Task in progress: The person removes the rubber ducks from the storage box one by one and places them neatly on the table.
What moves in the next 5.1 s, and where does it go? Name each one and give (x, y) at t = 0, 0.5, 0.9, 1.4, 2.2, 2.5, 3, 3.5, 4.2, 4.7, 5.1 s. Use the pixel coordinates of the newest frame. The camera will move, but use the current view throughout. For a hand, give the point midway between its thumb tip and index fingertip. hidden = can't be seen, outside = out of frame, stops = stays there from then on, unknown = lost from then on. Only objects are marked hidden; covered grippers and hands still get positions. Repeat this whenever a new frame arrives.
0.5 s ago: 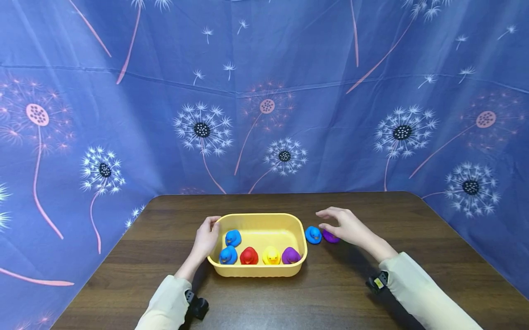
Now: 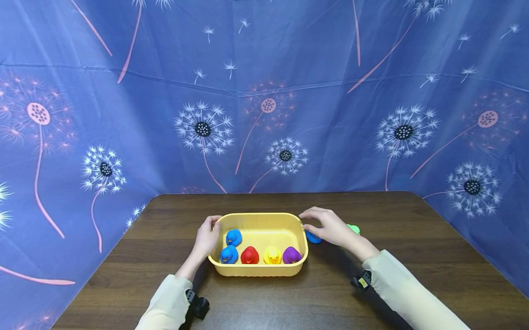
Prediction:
right hand: (306, 223) (284, 228) (270, 231) (254, 235) (235, 238) (234, 237) (232, 237) (232, 240) (237, 243) stops

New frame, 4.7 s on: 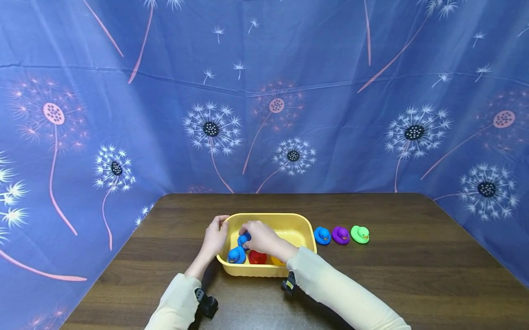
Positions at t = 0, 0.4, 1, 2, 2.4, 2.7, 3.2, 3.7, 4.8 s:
blue rubber duck: (244, 240) (244, 240) (246, 237) (263, 234) (275, 231) (281, 231) (289, 229) (301, 224) (325, 224)
right hand: (245, 243) (246, 244) (245, 239) (263, 235) (275, 231) (281, 230) (291, 229) (303, 223) (331, 224)

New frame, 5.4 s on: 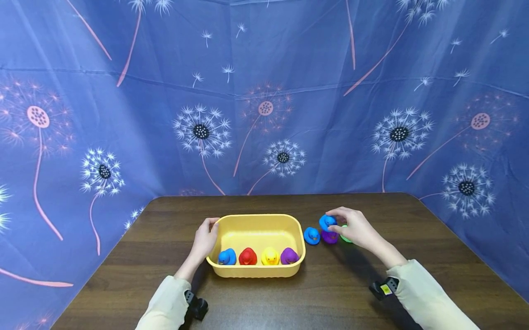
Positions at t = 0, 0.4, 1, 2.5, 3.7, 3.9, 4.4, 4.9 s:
blue rubber duck: (328, 223) (337, 222) (353, 219) (370, 234) stops
right hand: (333, 223) (344, 221) (361, 219) (379, 234) (376, 233) (377, 228) (364, 224) (342, 230)

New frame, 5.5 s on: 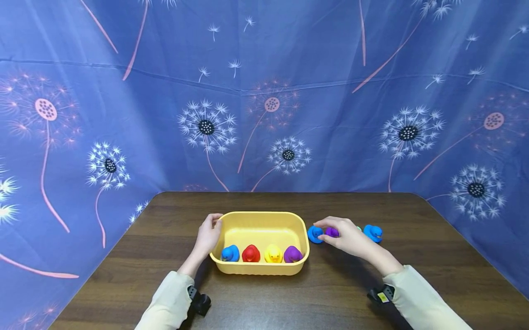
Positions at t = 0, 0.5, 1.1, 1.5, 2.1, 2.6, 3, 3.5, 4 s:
purple rubber duck: (293, 255) (293, 255) (293, 255) (292, 255) (291, 255) (289, 252) (288, 250) (284, 243) (282, 244)
right hand: (323, 233) (305, 237) (296, 247) (295, 257) (292, 257) (293, 254) (293, 254) (288, 245) (287, 247)

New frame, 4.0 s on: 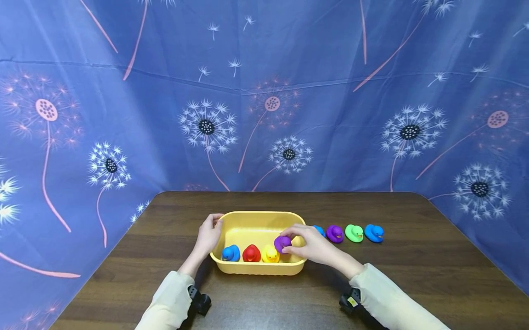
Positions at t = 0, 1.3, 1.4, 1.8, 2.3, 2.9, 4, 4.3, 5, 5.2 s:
purple rubber duck: (283, 244) (297, 234) (299, 234) (307, 236) (318, 239) (324, 250) (323, 260) stops
right hand: (287, 247) (302, 236) (304, 236) (314, 238) (324, 242) (331, 252) (329, 262) (329, 262) (324, 253) (319, 251)

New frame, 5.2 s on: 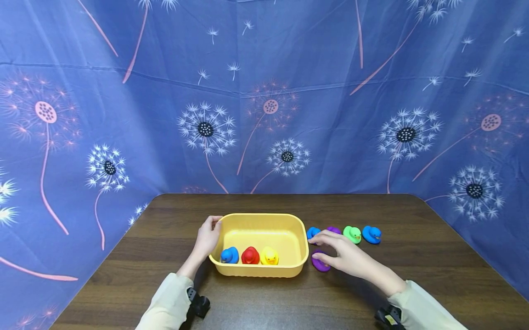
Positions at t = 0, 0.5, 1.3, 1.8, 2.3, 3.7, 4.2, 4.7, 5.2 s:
right hand: (317, 252) (306, 246) (284, 252) (274, 257) (271, 257) (273, 259) (272, 255) stops

